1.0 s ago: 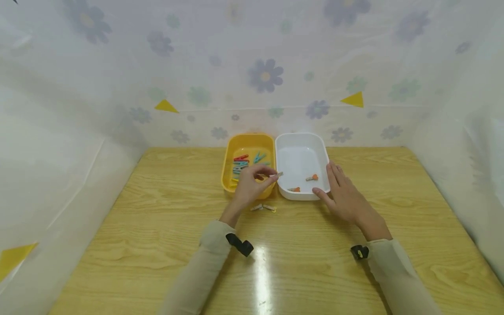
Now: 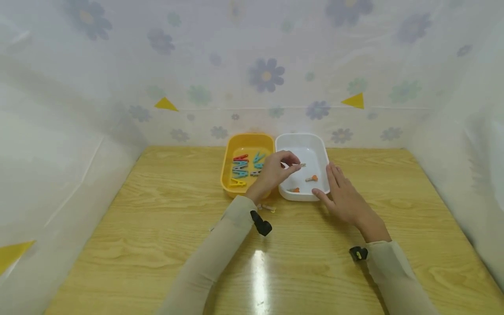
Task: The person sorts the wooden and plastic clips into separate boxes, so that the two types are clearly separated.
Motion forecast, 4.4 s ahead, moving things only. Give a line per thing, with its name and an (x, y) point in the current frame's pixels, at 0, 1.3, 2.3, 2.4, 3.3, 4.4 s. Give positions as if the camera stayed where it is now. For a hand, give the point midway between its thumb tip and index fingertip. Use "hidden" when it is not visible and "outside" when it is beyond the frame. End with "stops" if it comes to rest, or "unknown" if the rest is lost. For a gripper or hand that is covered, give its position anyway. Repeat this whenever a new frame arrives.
left hand: (303, 166) (312, 167) (306, 164) (305, 165) (282, 190) (218, 204)

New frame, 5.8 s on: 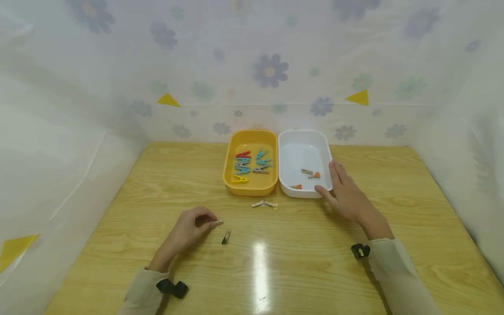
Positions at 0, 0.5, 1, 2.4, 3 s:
small pale wooden clip: (218, 224) (222, 213) (242, 203) (278, 171) (290, 155)
left hand: (219, 223) (222, 214) (241, 205) (277, 172) (290, 155)

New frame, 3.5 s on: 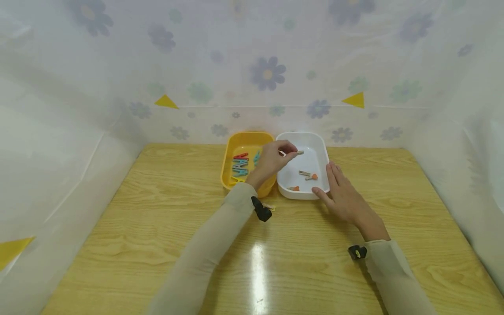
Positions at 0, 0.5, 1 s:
small pale wooden clip: (299, 153) (309, 154) (313, 155)
left hand: (299, 153) (309, 153) (313, 154)

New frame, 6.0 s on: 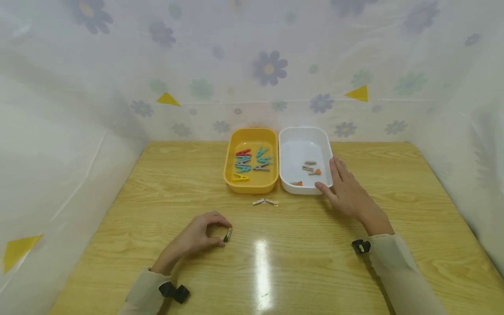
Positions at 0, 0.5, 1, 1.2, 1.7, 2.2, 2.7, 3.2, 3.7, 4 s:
wooden clip with green decoration: (228, 234) (229, 230) (235, 221) (238, 218) (240, 216) (249, 201) (259, 193) (273, 176) (289, 156) (299, 149)
left hand: (231, 236) (232, 231) (238, 223) (241, 219) (243, 218) (254, 201) (265, 192) (279, 175) (295, 155) (306, 148)

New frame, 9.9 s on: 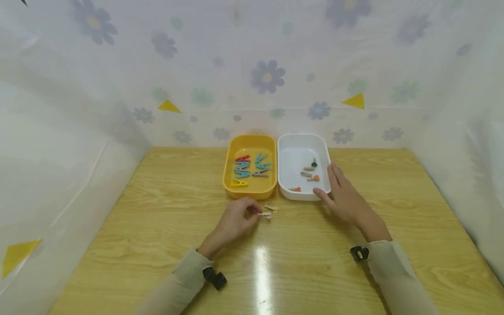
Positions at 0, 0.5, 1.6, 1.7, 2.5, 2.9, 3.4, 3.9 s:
wooden clip with pale pink decoration: (265, 214) (271, 203) (289, 164) (291, 162) (305, 157) (307, 158) (306, 166) (305, 166)
left hand: (261, 215) (267, 203) (287, 163) (289, 162) (304, 155) stops

